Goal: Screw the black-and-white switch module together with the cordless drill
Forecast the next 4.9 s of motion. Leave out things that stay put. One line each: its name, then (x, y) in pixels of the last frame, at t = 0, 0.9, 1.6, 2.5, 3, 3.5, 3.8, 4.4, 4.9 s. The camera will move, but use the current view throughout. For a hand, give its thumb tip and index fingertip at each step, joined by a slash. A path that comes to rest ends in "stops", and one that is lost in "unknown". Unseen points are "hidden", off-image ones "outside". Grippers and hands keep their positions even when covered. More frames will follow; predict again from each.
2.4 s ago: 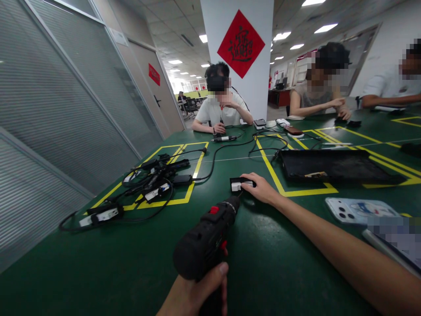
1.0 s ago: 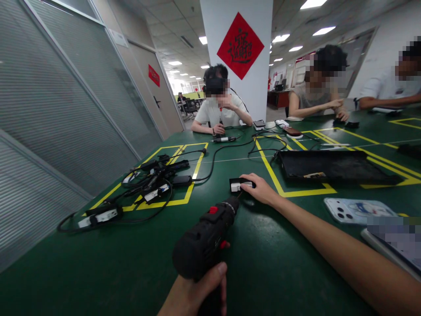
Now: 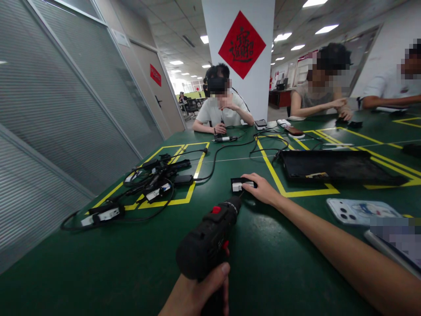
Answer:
left hand: (228, 260)/(226, 246) (228, 259)/(227, 240) (227, 257)/(228, 240) (226, 257)/(224, 241) (227, 259)/(226, 246) (227, 260)/(226, 247) (226, 260)/(221, 240) (229, 261)/(234, 256) (228, 262)/(232, 278)

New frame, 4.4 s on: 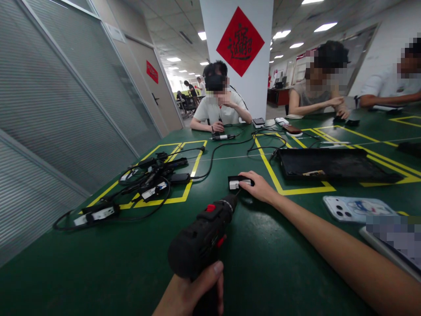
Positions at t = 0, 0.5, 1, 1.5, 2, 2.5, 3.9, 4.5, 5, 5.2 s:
left hand: (224, 259)/(230, 254) (223, 261)/(227, 277) (220, 257)/(228, 276) (221, 255)/(222, 240) (221, 257)/(228, 267) (221, 256)/(222, 243) (223, 256)/(226, 286) (224, 257)/(224, 248) (224, 257)/(225, 242) (224, 257)/(225, 240)

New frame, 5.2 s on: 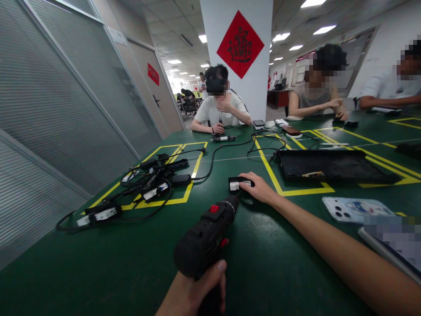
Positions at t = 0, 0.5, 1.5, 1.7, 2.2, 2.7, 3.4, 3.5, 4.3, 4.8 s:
left hand: (225, 257)/(226, 240) (227, 256)/(232, 247) (224, 256)/(226, 243) (224, 256)/(226, 243) (224, 256)/(227, 244) (225, 256)/(231, 245) (220, 253)/(220, 241) stops

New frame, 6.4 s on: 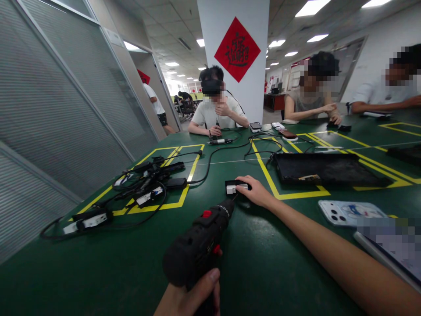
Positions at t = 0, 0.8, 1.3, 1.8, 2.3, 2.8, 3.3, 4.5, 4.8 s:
left hand: (219, 264)/(222, 250) (217, 266)/(215, 247) (215, 265)/(213, 247) (216, 265)/(213, 247) (215, 264)/(212, 246) stops

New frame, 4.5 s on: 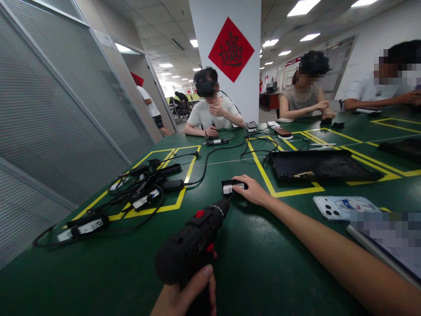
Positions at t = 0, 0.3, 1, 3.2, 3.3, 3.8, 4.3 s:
black and red cordless drill: (191, 247) (193, 246) (191, 247) hidden (255, 296) (281, 299) (273, 304)
right hand: (235, 187)/(232, 179) (234, 187)/(232, 180) (234, 187)/(232, 180) (249, 171)/(239, 173) (248, 172)/(240, 173) (248, 172)/(242, 172) (242, 179)/(241, 175)

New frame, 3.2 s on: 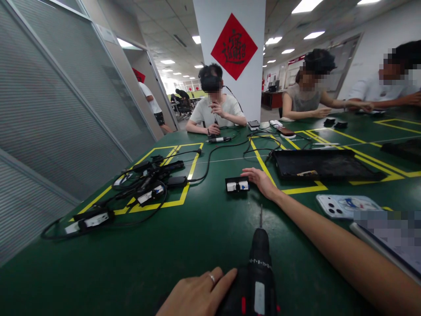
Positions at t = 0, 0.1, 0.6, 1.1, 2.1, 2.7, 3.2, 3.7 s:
black and red cordless drill: hidden (258, 289) (284, 293) (275, 297) stops
small black plastic clip: (237, 188) (237, 188) (237, 188) (237, 187) (183, 203) (161, 222) (156, 227) (152, 232)
right hand: (252, 169)/(243, 171) (252, 169)/(243, 171) (251, 170)/(245, 170) (246, 176)/(244, 172) (240, 182)/(240, 176) (241, 182)/(240, 177) (242, 179)/(240, 174) (244, 192)/(239, 185)

